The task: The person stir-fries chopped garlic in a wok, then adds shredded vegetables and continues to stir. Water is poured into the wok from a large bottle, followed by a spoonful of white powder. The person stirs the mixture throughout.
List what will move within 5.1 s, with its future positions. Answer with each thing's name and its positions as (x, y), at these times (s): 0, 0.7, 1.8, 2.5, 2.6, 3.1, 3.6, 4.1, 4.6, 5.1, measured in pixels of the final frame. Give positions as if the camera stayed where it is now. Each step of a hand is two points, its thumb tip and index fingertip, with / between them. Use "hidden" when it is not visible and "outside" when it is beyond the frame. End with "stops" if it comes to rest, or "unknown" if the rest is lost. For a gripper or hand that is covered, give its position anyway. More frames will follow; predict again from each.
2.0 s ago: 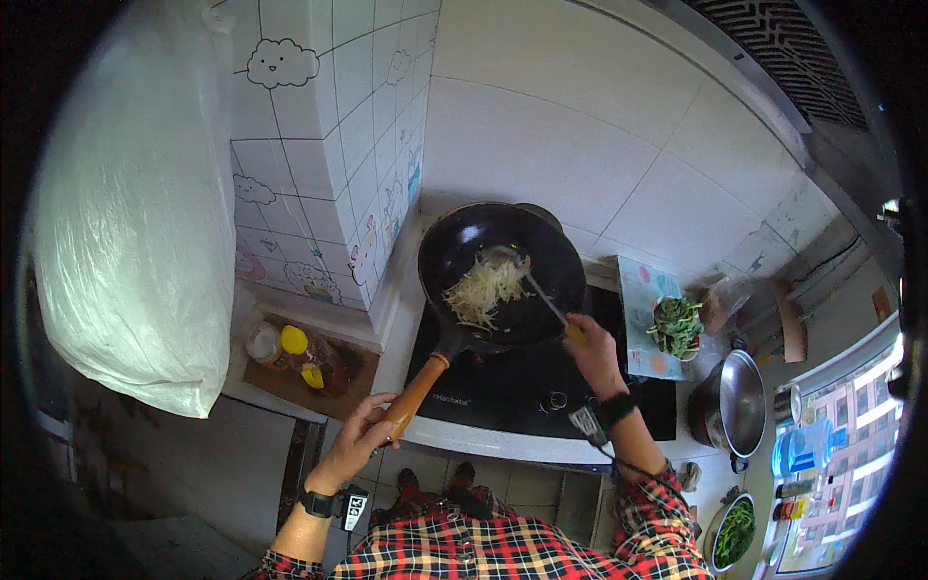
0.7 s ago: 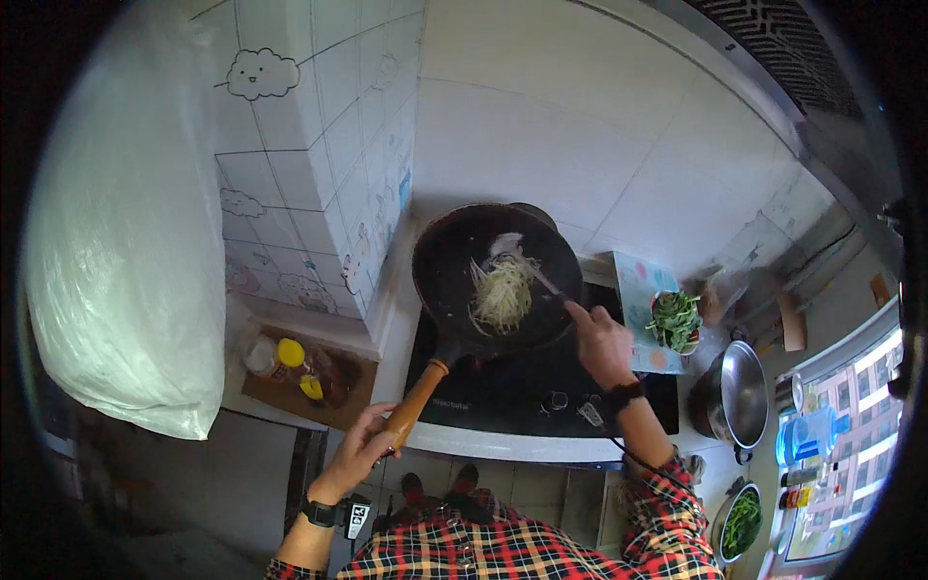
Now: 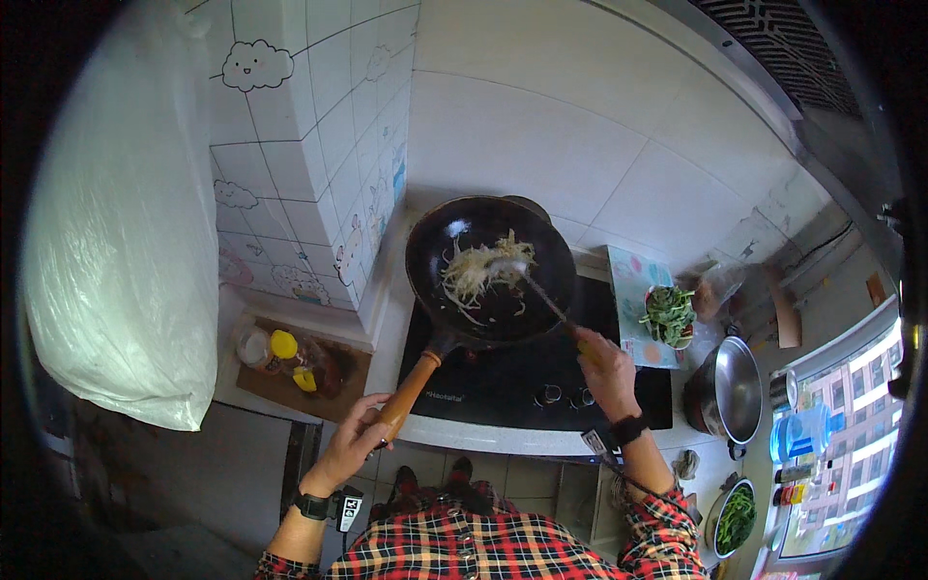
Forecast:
metal ladle with yellow handle: (548, 300) (566, 265) (534, 307) (550, 258) (538, 278) (558, 321) (539, 316) (554, 274) (528, 323) (503, 301)
pale shredded vegetables: (483, 270) (485, 269) (489, 287) (487, 280) (488, 280) (476, 285) (470, 291) (479, 266) (472, 271) (486, 272)
right hand: (585, 356)/(584, 329) (577, 318)/(584, 298) (591, 357)/(576, 333) (570, 311)/(570, 287) (567, 321)/(567, 295) (598, 373)/(597, 344) (574, 376)/(576, 349) (566, 327)/(573, 303) (556, 374)/(560, 346) (558, 344)/(545, 320)

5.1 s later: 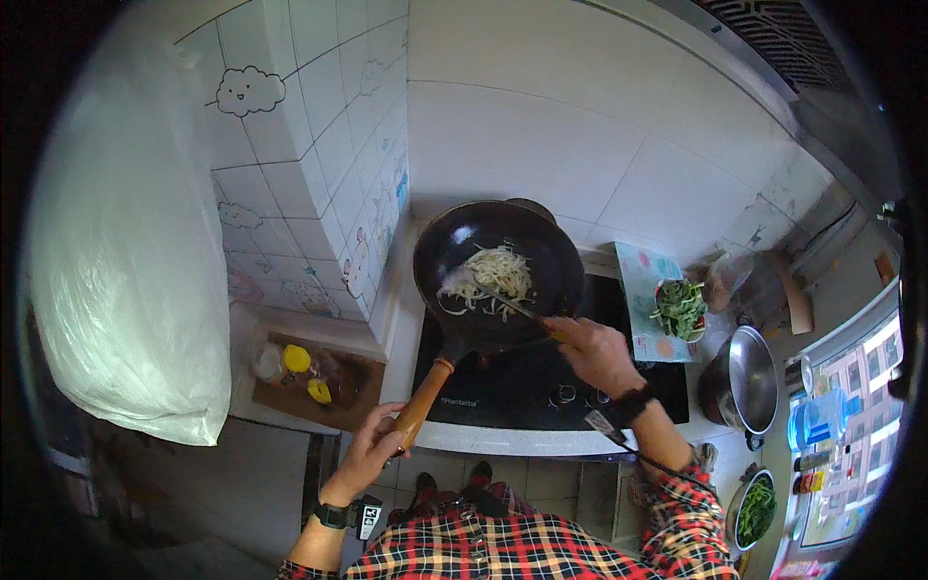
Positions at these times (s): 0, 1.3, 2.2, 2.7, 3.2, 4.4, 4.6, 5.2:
metal ladle with yellow handle: (512, 304) (555, 265) (543, 307) (543, 332) (548, 269) (557, 319) (557, 280) (543, 335)
pale shredded vegetables: (493, 277) (490, 273) (481, 286) (480, 297) (485, 291) (471, 289) (476, 291) (473, 307)
right hand: (569, 345)/(554, 322) (578, 317)/(583, 292) (579, 363)/(579, 336) (579, 388)/(581, 357) (567, 314)/(570, 291) (592, 369)/(592, 343) (585, 335)/(589, 311) (589, 387)/(587, 358)

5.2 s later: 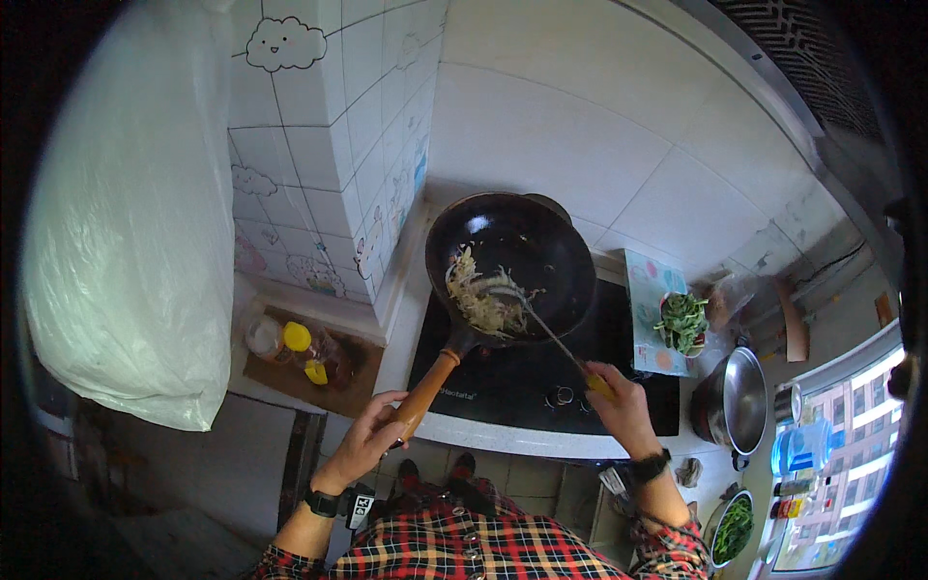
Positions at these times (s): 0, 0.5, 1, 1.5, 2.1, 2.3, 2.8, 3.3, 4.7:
metal ladle with yellow handle: (551, 335) (523, 273) (573, 320) (581, 280) (556, 283) (561, 252) (542, 344) (526, 274) (550, 296)
pale shredded vegetables: (483, 300) (494, 264) (504, 267) (504, 261) (493, 270) (493, 268) (487, 300) (504, 261) (497, 273)
right hand: (592, 392)/(593, 363) (554, 318)/(555, 293) (626, 381)/(621, 353) (604, 338)/(608, 314) (582, 335)/(586, 309) (575, 303)/(583, 282) (585, 406)/(588, 375) (552, 322)/(555, 297) (574, 347)/(581, 324)

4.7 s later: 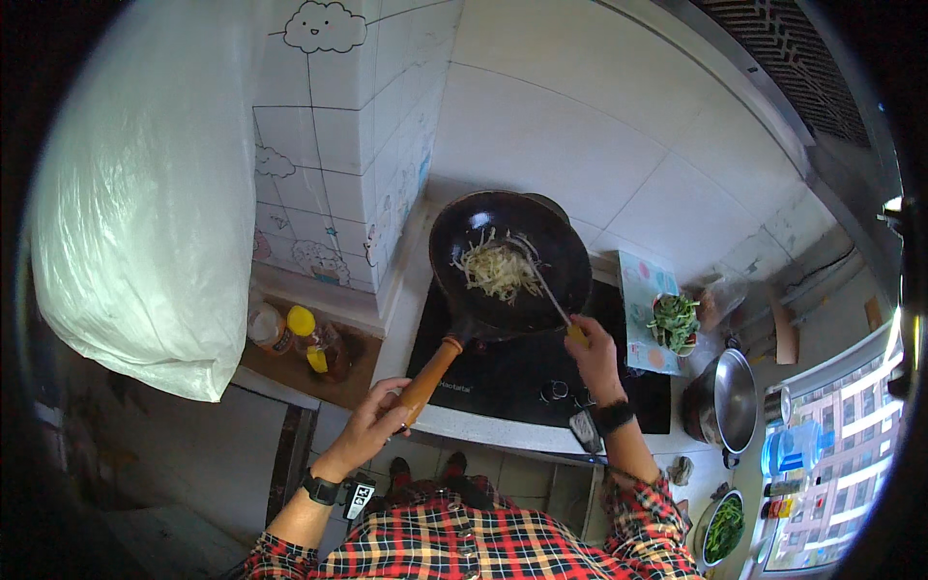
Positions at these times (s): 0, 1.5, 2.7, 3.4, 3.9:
metal ladle with yellow handle: (548, 291) (547, 260) (566, 332) (551, 352) (552, 255)
pale shredded vegetables: (497, 268) (507, 269) (495, 265) (488, 289) (493, 262)
right hand: (570, 342)/(578, 319) (582, 315)/(577, 291) (598, 385)/(602, 361) (594, 411)/(596, 383) (567, 302)/(572, 284)

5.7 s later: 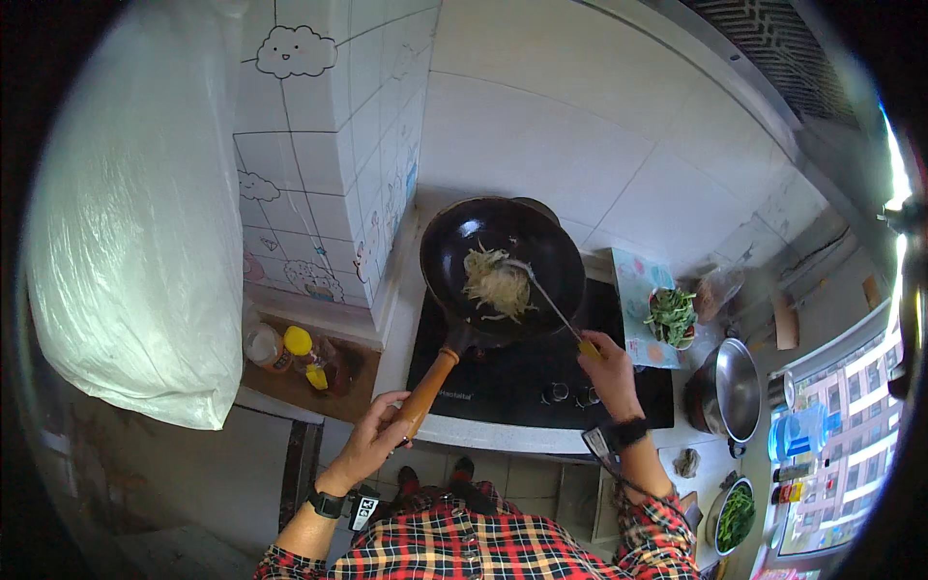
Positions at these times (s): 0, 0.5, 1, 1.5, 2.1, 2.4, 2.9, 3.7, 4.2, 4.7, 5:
metal ladle with yellow handle: (552, 304) (569, 307) (524, 336) (534, 271) (565, 284) (533, 304) (542, 256) (549, 316) (552, 259) (594, 323) (564, 317)
pale shredded vegetables: (497, 286) (485, 273) (484, 278) (492, 275) (490, 266) (483, 274) (488, 266) (494, 280) stops
right hand: (585, 356)/(589, 332) (592, 366)/(597, 342) (560, 397)/(565, 372) (556, 317)/(560, 295) (580, 341)/(589, 319) (561, 360)/(567, 340) (553, 308)/(560, 287) (575, 369)/(579, 346) (565, 310)/(572, 289) (633, 384)/(627, 355) (602, 366)/(597, 343)

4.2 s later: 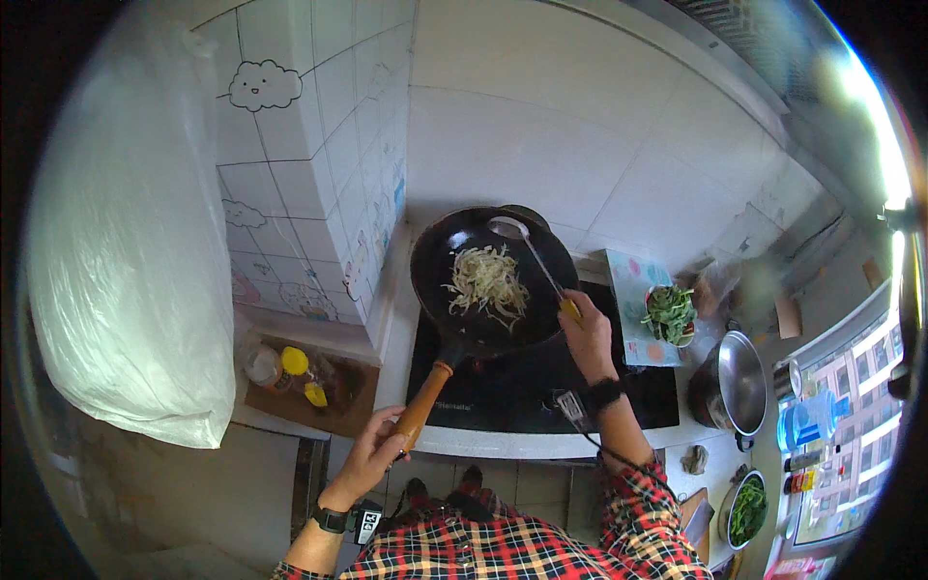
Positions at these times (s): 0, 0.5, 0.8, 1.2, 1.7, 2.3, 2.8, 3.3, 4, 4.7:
metal ladle with yellow handle: (542, 265) (587, 328) (558, 323) (542, 318) (548, 267) (556, 324) (516, 345) (531, 272) (533, 290) (542, 322)
pale shredded vegetables: (487, 283) (491, 287) (488, 284) (482, 284) (484, 280) (473, 300) (469, 292) (481, 279) (489, 279) (479, 288)
right hand: (558, 316)/(564, 295) (630, 387)/(622, 358) (598, 370)/(592, 348) (569, 372)/(574, 351) (564, 318)/(569, 300) (583, 379)/(588, 356) (555, 404)/(559, 379) (548, 316)/(554, 299) (557, 336)/(558, 313) (563, 382)/(568, 356)

